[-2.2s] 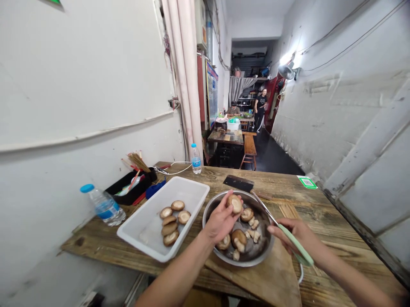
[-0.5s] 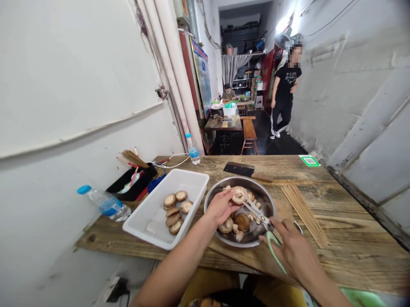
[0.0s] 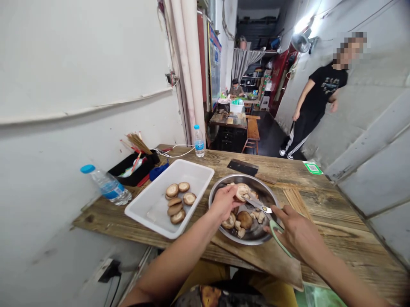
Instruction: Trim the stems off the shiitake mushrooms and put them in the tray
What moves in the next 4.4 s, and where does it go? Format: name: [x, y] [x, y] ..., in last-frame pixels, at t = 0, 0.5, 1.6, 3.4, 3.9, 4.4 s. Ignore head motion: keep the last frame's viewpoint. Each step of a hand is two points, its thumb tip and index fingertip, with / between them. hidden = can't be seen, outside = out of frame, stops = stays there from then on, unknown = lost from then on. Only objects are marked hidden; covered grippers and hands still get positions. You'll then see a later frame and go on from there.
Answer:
green-handled scissors: [270, 214] [270, 215] [295, 204] hidden hidden [287, 219]
shiitake mushroom: [242, 192] [243, 197] [247, 215] [243, 190] [252, 191] [265, 192]
left hand: [238, 187]/[242, 187] [239, 192]/[243, 193] [250, 228]/[259, 195] [235, 187]/[237, 176] [254, 204]/[244, 179] [260, 205]/[249, 179]
right hand: [268, 225]/[271, 209] [274, 222]/[278, 219] [312, 207]/[296, 197] unknown

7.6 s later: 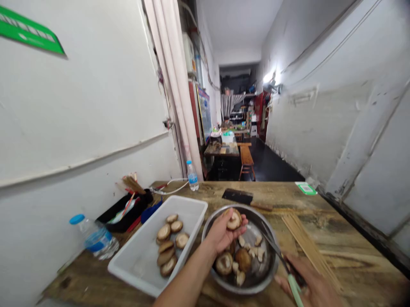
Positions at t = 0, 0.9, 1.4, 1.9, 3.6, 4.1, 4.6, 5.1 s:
green-handled scissors: [286, 266] [265, 241] [268, 240] hidden [272, 238] [270, 243] [274, 242] [273, 245]
shiitake mushroom: [234, 220] [229, 224] [235, 225] [235, 214] [235, 220] [237, 230] [236, 218] [236, 220]
left hand: [233, 207]/[238, 211] [223, 211]/[235, 219] [228, 213]/[240, 220] [228, 210]/[233, 205] [230, 209]/[240, 206] [232, 218]/[240, 215] [234, 216]/[235, 208] [233, 211]/[238, 207]
right hand: [280, 274]/[279, 253] [264, 252]/[265, 237] [271, 245]/[276, 244] unknown

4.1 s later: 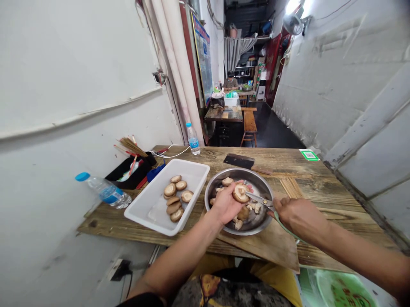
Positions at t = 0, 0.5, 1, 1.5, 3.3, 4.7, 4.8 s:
green-handled scissors: [270, 205] [274, 204] [274, 206] [271, 209] [282, 219] [270, 203] [270, 201]
shiitake mushroom: [241, 194] [241, 183] [241, 185] [242, 188] [186, 182] [175, 195] [175, 195]
left hand: [235, 183]/[243, 181] [237, 181]/[238, 173] [237, 177]/[242, 173] [237, 181]/[241, 175] [192, 183]/[190, 179] [236, 179]/[240, 174] [236, 178]/[240, 174]
right hand: [275, 208]/[278, 207] [276, 213]/[283, 209] [270, 215]/[280, 208] [266, 214]/[278, 213] [271, 217]/[278, 232] [271, 212]/[274, 199] [271, 211]/[274, 198]

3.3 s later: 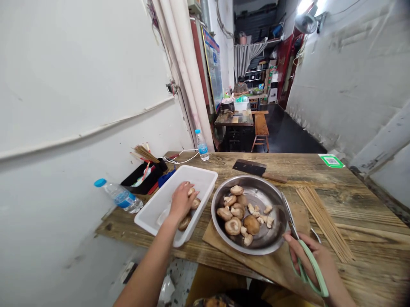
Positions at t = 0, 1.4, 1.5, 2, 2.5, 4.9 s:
green-handled scissors: [299, 241] [283, 220] [283, 218] [285, 217] [288, 214] hidden
shiitake mushroom: [191, 192] [183, 204] stops
shiitake mushroom: hidden [249, 195] [249, 195] [250, 197] [254, 207] [248, 197]
left hand: [198, 192]/[197, 187] [243, 190]/[248, 185] [243, 190]/[248, 185] [246, 192]/[250, 188] [250, 202]/[252, 198] [242, 207]/[246, 185]
right hand: [285, 237]/[294, 257] [285, 231]/[288, 215] [284, 230]/[288, 214] [287, 227]/[292, 220] [296, 219]/[301, 216] unknown

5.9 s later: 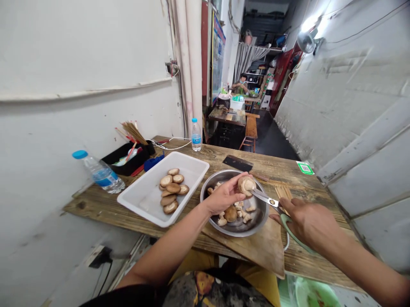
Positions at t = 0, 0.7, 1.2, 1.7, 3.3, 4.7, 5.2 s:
green-handled scissors: [277, 206] [272, 228] [266, 237] [270, 245] [271, 205] hidden [273, 217]
shiitake mushroom: [247, 185] [199, 173] [192, 168] [191, 174] stops
shiitake mushroom: hidden hidden hidden hidden [257, 206] [243, 196] [238, 192]
left hand: [247, 197]/[249, 174] [207, 180]/[205, 165] [194, 167]/[192, 159] [231, 190]/[229, 186] [250, 204]/[257, 196] [236, 187]/[244, 190] [238, 196]/[243, 182]
right hand: [277, 211]/[283, 210] [268, 234]/[269, 224] [261, 244]/[265, 233] [263, 249]/[267, 239] [262, 205]/[258, 217] unknown

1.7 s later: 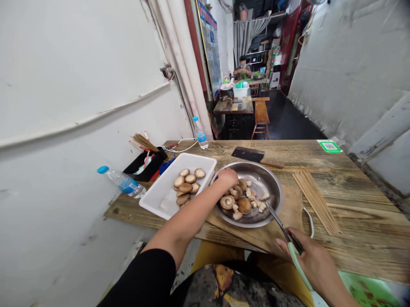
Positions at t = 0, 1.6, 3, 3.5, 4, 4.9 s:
green-handled scissors: [288, 238] [279, 196] hidden [286, 208] [296, 202] hidden
shiitake mushroom: hidden [262, 199] [249, 189] [241, 185] [250, 181] [256, 181]
left hand: [241, 183]/[238, 179] [253, 197]/[263, 187] [240, 181]/[250, 183] [240, 190]/[245, 174] [243, 181]/[246, 168] [251, 187]/[253, 171]
right hand: [279, 242]/[284, 231] [269, 197]/[266, 210] unknown

